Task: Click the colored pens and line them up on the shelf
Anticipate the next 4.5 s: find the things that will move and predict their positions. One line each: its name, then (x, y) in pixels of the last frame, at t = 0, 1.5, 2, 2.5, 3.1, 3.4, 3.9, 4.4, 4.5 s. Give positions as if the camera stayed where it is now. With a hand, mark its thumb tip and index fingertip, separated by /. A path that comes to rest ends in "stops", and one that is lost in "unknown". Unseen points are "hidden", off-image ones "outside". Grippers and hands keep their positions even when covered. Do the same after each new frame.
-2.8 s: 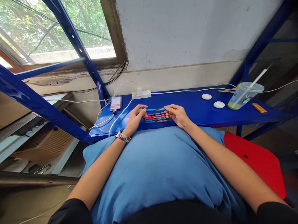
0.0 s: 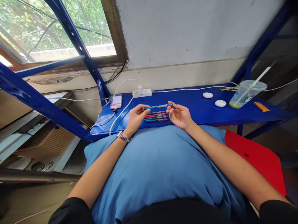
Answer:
blue pen: (159, 106) (155, 109) (154, 111) (154, 111) stops
left hand: (152, 110)/(150, 108) (145, 111)/(148, 110) (144, 112)/(148, 111) (144, 112)/(148, 112) (145, 112)/(149, 113) (145, 113)/(148, 111) (151, 118)/(153, 118) stops
right hand: (172, 104)/(169, 102) (163, 108)/(160, 110) (164, 109)/(161, 111) (163, 108)/(160, 110) (162, 109)/(161, 113) (160, 112)/(159, 114) (158, 122)/(157, 123) (158, 118)/(156, 119) (158, 118)/(156, 118)

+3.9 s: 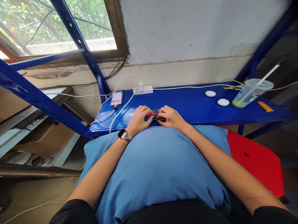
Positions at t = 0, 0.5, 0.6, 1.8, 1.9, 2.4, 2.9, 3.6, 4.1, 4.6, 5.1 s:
blue pen with red end: (156, 119) (154, 116) (155, 116) (155, 115) (156, 115) (155, 114) (156, 111) (158, 107) (158, 110) stops
left hand: (152, 116)/(154, 116) (152, 118)/(154, 116) (151, 118)/(153, 116) (147, 116)/(147, 119) (146, 115)/(146, 121) (143, 114)/(145, 122) (143, 113)/(143, 110) (144, 109)/(143, 111) (149, 110)/(148, 108) (149, 112)/(149, 106) (148, 111)/(149, 109)
right hand: (158, 120)/(158, 121) (159, 116)/(157, 117) (159, 116)/(157, 116) (162, 115)/(162, 112) (162, 115)/(161, 111) (164, 114)/(164, 111) (169, 110)/(170, 108) (173, 106)/(173, 104) (167, 110)/(168, 108) stops

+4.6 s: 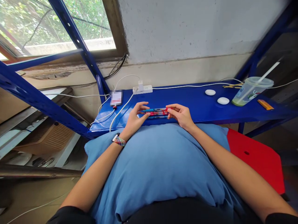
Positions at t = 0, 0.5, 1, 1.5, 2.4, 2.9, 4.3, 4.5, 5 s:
left hand: (149, 112)/(149, 105) (148, 111)/(149, 109) stops
right hand: (167, 109)/(167, 108) (167, 110)/(167, 108) (172, 106)/(166, 103) (173, 106)/(168, 103) (174, 106)/(170, 103) (172, 105)/(167, 103) (165, 107)/(161, 109) stops

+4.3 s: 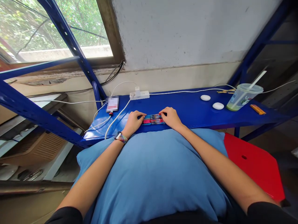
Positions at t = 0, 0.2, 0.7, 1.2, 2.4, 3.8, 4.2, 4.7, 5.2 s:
blue pen: (153, 124) (153, 124) (153, 124) (153, 125) (153, 112) (154, 108) (155, 109) stops
left hand: (144, 116)/(148, 116) (143, 116)/(147, 116) (143, 115)/(145, 116) (143, 115)/(145, 117) (144, 112)/(145, 115) (141, 110)/(141, 109) (140, 107)/(140, 115) (141, 108)/(142, 117) (144, 111)/(144, 109)
right hand: (162, 113)/(158, 115) (162, 113)/(158, 115) (162, 113)/(159, 114) (155, 125)/(154, 127) (161, 110)/(160, 110) (168, 104)/(168, 106) (169, 102)/(170, 105) (165, 105)/(167, 107) (162, 106)/(164, 110)

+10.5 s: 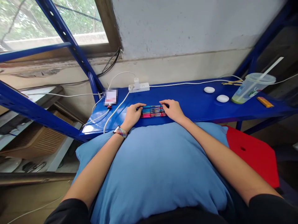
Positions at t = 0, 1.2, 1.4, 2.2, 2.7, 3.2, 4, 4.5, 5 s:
pink-red pen: (153, 116) (153, 116) (153, 116) (153, 116) (153, 116) (153, 118) (157, 108) (154, 104) (156, 105)
left hand: (141, 108)/(147, 106) (141, 109)/(147, 107) (142, 107)/(147, 105) (143, 103)/(148, 103) (141, 105)/(145, 106) (141, 105)/(145, 107) (148, 107)/(149, 108) stops
right hand: (164, 105)/(158, 103) (161, 109)/(156, 106) (162, 108)/(157, 105) (160, 106)/(154, 101) (157, 112)/(155, 114) (158, 119)/(157, 120) (159, 105)/(161, 107) (162, 101)/(164, 103) (163, 101)/(164, 103)

